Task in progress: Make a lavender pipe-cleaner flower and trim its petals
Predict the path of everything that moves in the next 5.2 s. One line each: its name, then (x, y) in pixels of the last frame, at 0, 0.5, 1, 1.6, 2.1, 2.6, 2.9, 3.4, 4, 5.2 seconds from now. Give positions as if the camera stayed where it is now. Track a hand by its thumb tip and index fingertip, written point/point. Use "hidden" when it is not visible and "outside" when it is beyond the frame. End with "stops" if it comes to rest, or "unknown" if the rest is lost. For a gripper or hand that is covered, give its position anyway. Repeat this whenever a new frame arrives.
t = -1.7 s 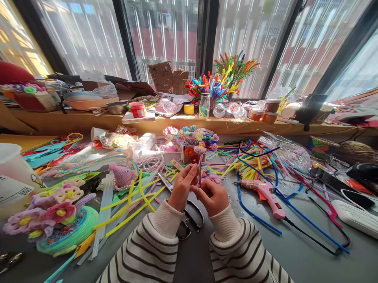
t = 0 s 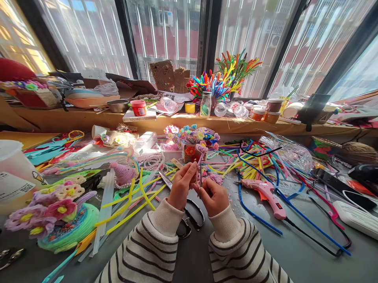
lavender pipe-cleaner flower: (200, 162) (205, 165) (203, 164) (205, 163) (202, 162) (202, 163) (202, 162) (201, 164) (205, 173) (207, 182)
small metal scissors: (200, 177) (203, 178) (203, 175) (205, 173) (203, 173) (204, 173) (204, 172) (207, 172) (220, 175) (219, 176)
left hand: (197, 165)/(193, 176) (201, 168)/(197, 180) (202, 167)/(198, 180) (202, 169)/(198, 181) (200, 168)/(196, 180) (202, 169)/(197, 181) (201, 168)/(197, 179) (200, 167)/(202, 175) (201, 170)/(204, 170) (202, 172)/(208, 168)
right hand: (195, 186)/(203, 197) (195, 184)/(204, 193) (197, 183)/(202, 193) (196, 184)/(203, 194) (196, 184)/(201, 195) (197, 184)/(202, 194) (197, 183)/(201, 194) (200, 181)/(202, 193) (213, 173)/(211, 183) (208, 181)/(210, 186)

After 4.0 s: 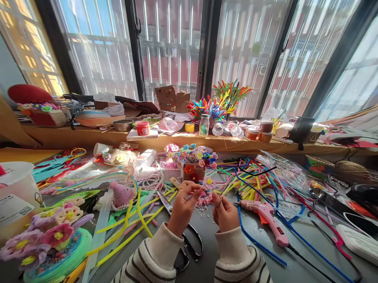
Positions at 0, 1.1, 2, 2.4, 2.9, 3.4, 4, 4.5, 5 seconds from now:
lavender pipe-cleaner flower: (204, 193) (207, 204) (214, 195) (211, 199) (204, 194) stops
small metal scissors: (220, 197) (219, 197) (225, 192) (225, 193) (210, 199) (204, 209) (203, 205) stops
left hand: (201, 191)/(204, 191) (202, 194)/(207, 189) (211, 199)/(212, 202) (212, 201)/(211, 204) (202, 193)/(200, 193) (203, 195)/(200, 197) (200, 192)/(199, 195) (201, 196)/(200, 199) (200, 196)/(199, 198)
right hand: (213, 194)/(211, 205) (208, 203)/(209, 209) (213, 197)/(211, 199) (212, 197)/(212, 199) (204, 206)/(201, 214) (195, 218)/(202, 224) (195, 212)/(209, 222) stops

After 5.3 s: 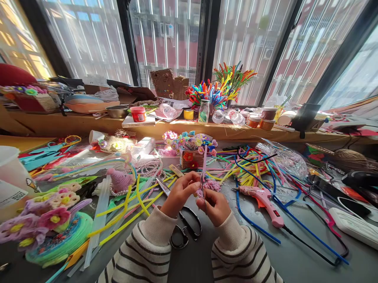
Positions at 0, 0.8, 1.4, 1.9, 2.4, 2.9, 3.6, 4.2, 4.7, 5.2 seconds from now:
lavender pipe-cleaner flower: (201, 185) (200, 185) (201, 187) (199, 190) (198, 188) (197, 189) (197, 190) (196, 192) stops
right hand: (195, 198)/(206, 209) (194, 198)/(207, 207) (198, 198)/(207, 209) (204, 199)/(206, 216) (198, 197)/(207, 210) (197, 198)/(207, 212) (200, 196)/(209, 210) (196, 199)/(206, 211) (196, 198)/(206, 211) (198, 195)/(209, 209)

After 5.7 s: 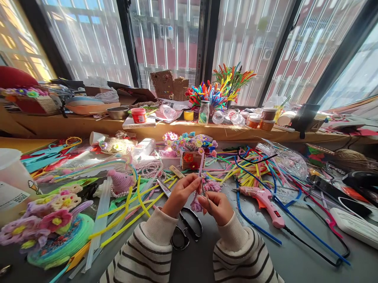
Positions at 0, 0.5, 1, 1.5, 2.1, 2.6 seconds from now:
lavender pipe-cleaner flower: (197, 194) (198, 195) (195, 198) (195, 197) (195, 201) (192, 201)

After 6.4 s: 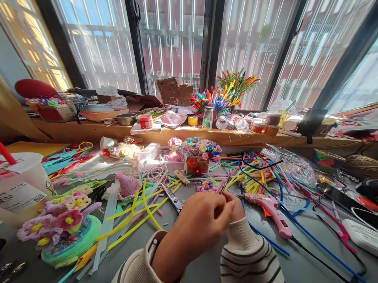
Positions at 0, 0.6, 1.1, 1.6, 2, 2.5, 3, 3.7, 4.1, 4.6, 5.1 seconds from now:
lavender pipe-cleaner flower: hidden (204, 215) (202, 212) (202, 219) (206, 221) (207, 221) (203, 227) (200, 223) (198, 225) (206, 227) (204, 228)
small metal scissors: hidden (222, 188) (213, 198) (214, 203) (212, 201) (210, 202) (213, 203) stops
left hand: (230, 202)/(223, 221) (215, 202)/(212, 205) (209, 193)/(204, 199) (214, 194)/(210, 202) (212, 195)/(209, 204) (210, 191)/(206, 203) (211, 196)/(206, 208) (208, 192)/(205, 199) (210, 197)/(205, 203) stops

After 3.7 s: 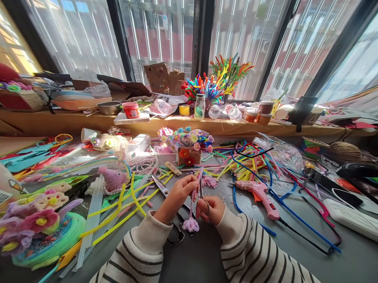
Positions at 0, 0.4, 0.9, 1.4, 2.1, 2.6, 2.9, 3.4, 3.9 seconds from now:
lavender pipe-cleaner flower: (191, 212) (189, 215) (197, 217) (195, 217) (192, 220) (195, 224) (195, 230) stops
left hand: (199, 181)/(197, 189) (201, 187)/(197, 193) (202, 184)/(198, 192) (203, 185)/(196, 194) (200, 184)/(192, 194) (202, 189)/(194, 198) stops
right hand: (198, 199)/(197, 218) (202, 197)/(198, 215) (198, 199)/(202, 212) (198, 199)/(203, 213) (198, 201)/(206, 213) (198, 200)/(204, 213) (204, 196)/(202, 216) (205, 197)/(202, 215) (202, 196)/(204, 212)

